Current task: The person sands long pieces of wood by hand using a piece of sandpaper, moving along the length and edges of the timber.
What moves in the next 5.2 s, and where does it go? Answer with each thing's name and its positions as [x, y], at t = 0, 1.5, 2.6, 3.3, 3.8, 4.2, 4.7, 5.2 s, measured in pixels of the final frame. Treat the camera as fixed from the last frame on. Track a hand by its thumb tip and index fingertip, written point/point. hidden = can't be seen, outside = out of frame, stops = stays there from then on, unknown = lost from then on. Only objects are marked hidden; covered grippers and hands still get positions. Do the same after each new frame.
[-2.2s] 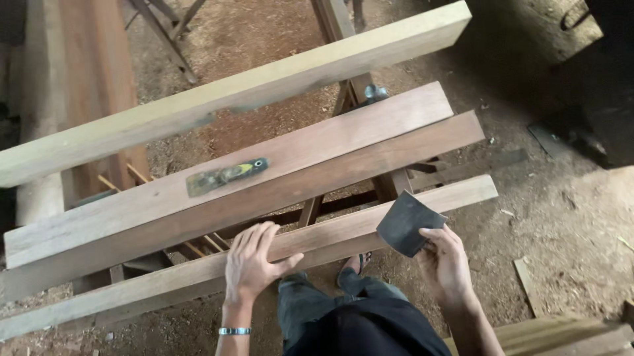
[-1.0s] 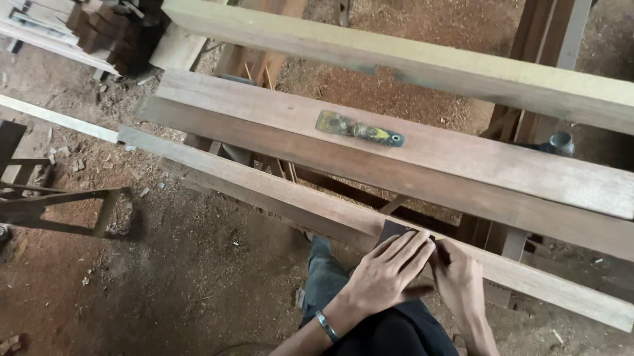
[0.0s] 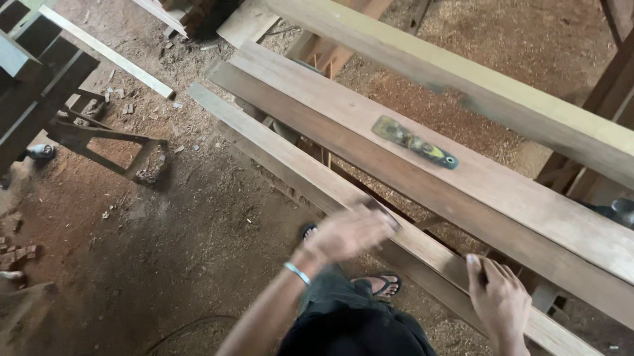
dark folded sandpaper: [378, 216] [201, 106] [235, 101] [286, 128] [240, 100] [298, 143] [333, 172] [356, 186]
long pale wooden plank: [391, 237] [339, 205] [362, 206] [373, 214] [364, 209] [356, 207] [347, 206] [348, 203]
left hand: [373, 233]/[387, 222] [220, 122]/[215, 109] [257, 121]/[258, 113] [294, 146]/[294, 140] [259, 108]/[260, 114] [298, 160]/[306, 162] [334, 189]/[337, 187] [354, 200]/[353, 201]
right hand: [473, 258]/[475, 260] [392, 197]/[401, 205] [380, 200]/[384, 202] [395, 198]/[401, 184] [396, 194]/[396, 187] [396, 196]/[396, 192] [398, 190]/[390, 188] [436, 201]/[406, 192]

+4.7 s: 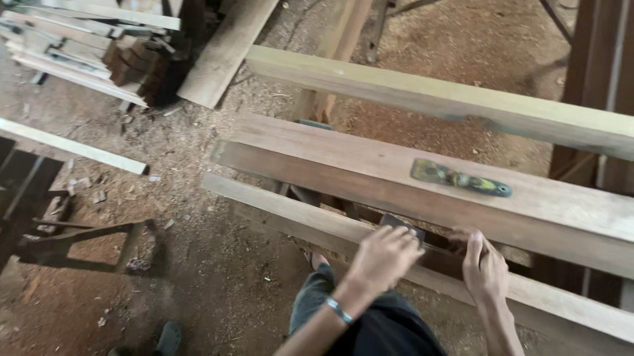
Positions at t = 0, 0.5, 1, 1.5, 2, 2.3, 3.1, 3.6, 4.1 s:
dark folded sandpaper: [402, 230] [431, 239] [319, 198] [297, 189] [321, 198] [252, 184] [307, 196] [216, 173] [307, 185]
long pale wooden plank: [428, 263] [427, 260] [445, 264] [449, 261] [441, 258] [444, 263] [442, 264] [443, 269] [414, 247]
left hand: [410, 248]/[412, 245] [436, 255]/[433, 256] [333, 212]/[338, 212] [318, 197]/[314, 204] [332, 209]/[331, 211] [264, 185]/[268, 188] [317, 204]/[313, 204] [231, 181]/[231, 171] [280, 170]/[299, 173]
right hand: [476, 233]/[457, 228] [523, 238]/[478, 230] [537, 248]/[489, 239] [505, 231]/[485, 232] [479, 224]/[469, 230] [480, 228]/[473, 232] [488, 231]/[479, 239] [490, 237]/[485, 245] [418, 212]/[418, 201]

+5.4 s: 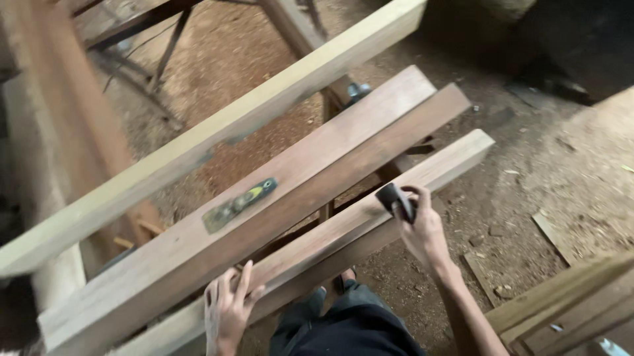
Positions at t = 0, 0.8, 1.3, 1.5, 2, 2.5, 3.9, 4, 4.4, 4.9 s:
dark folded sandpaper: [395, 202] [393, 196] [370, 190] [326, 224] [322, 226] [329, 212] [366, 187] [414, 158] [397, 171] [401, 170]
long pale wooden plank: [292, 259] [286, 261] [262, 269] [254, 268] [250, 268] [245, 267] [258, 273] [263, 266] [267, 267] [274, 265]
left hand: [263, 286]/[247, 261] [272, 298]/[247, 260] [256, 299]/[232, 259] [251, 296]/[226, 257] [248, 299]/[226, 261] [247, 298]/[223, 260] [228, 267]/[224, 269] [229, 266]/[224, 270] [217, 258]/[217, 277] [216, 255]/[216, 274]
right hand: [399, 206]/[411, 184] [384, 198]/[401, 183] [356, 199]/[381, 183] [314, 233]/[341, 211] [313, 234]/[318, 243] [323, 220]/[326, 228] [376, 191]/[363, 197] [406, 165]/[411, 184] [402, 172]/[394, 157] [399, 175]/[408, 189]

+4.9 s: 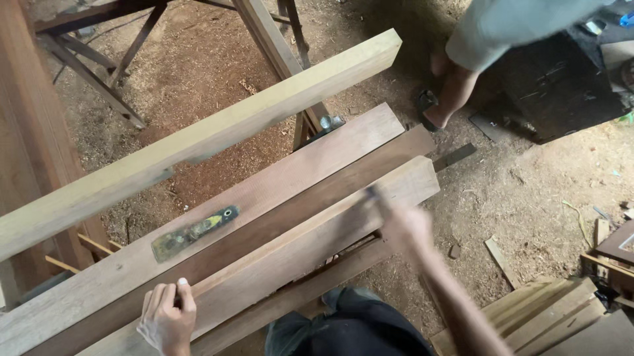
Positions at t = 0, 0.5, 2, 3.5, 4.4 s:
dark folded sandpaper: [377, 199] [456, 194] [320, 235] [156, 329] [102, 349]
long pale wooden plank: [243, 287] [240, 286] [249, 286] [281, 257] [271, 264]
left hand: [180, 278]/[178, 299] [184, 276]/[184, 287] [334, 258]/[331, 242] [183, 322]/[167, 311] [120, 351]/[118, 339]
right hand: [375, 205]/[382, 218] [445, 197]/[438, 212] [340, 224]/[333, 219] [334, 195]/[336, 198] [283, 230]/[293, 228]

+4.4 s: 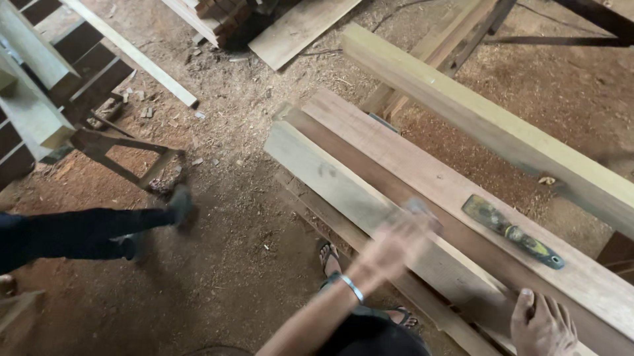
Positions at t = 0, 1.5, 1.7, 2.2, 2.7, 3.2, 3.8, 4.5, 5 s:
dark folded sandpaper: [421, 215] [379, 203] [309, 152] [397, 211] [319, 139] [278, 123] [348, 178] [289, 143] [294, 125]
long pale wooden plank: [471, 287] [477, 295] [477, 295] [463, 284] [463, 285] [459, 291] [456, 288] [466, 283] [457, 277]
left hand: [434, 232]/[435, 222] [380, 215]/[397, 201] [307, 162]/[316, 157] [389, 224]/[405, 214] [328, 157]/[327, 144] [291, 130]/[292, 115] [347, 194]/[362, 186] [306, 169]/[295, 136] [299, 135]/[300, 115]
right hand: [532, 294]/[530, 300] [538, 285]/[529, 286] [540, 288]/[531, 289] [529, 291]/[522, 299] [528, 292]/[520, 299] [531, 303]/[521, 304] [522, 299]/[518, 301] [528, 291]/[525, 294] [519, 278]/[517, 284]

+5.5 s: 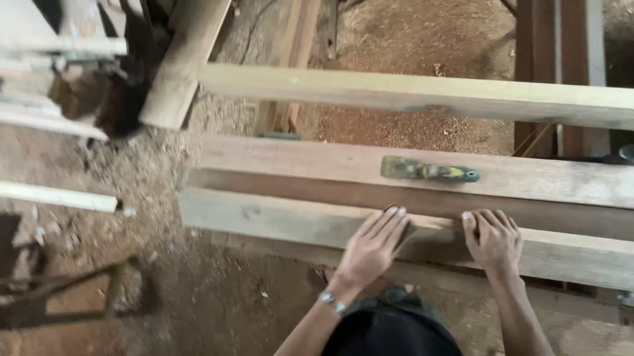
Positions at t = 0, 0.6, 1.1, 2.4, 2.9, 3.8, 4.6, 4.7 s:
dark folded sandpaper: [398, 223] [385, 212] [367, 207] [356, 212] [334, 204] [324, 218] [256, 237] [267, 227]
long pale wooden plank: [421, 239] [439, 239] [455, 235] [413, 224] [398, 244] [424, 257] [421, 252] [419, 252]
left hand: [398, 240]/[403, 217] [393, 225]/[388, 208] [378, 220]/[369, 199] [367, 231]/[367, 205] [344, 220]/[341, 198] [331, 222]/[326, 206] [274, 236]/[269, 222] [290, 227]/[274, 214]
right hand: [468, 213]/[470, 218] [475, 219]/[476, 221] [487, 220]/[486, 217] [428, 237]/[430, 207] [429, 269]/[431, 227] [442, 276]/[449, 237] [436, 277]/[437, 240] [433, 276]/[434, 239]

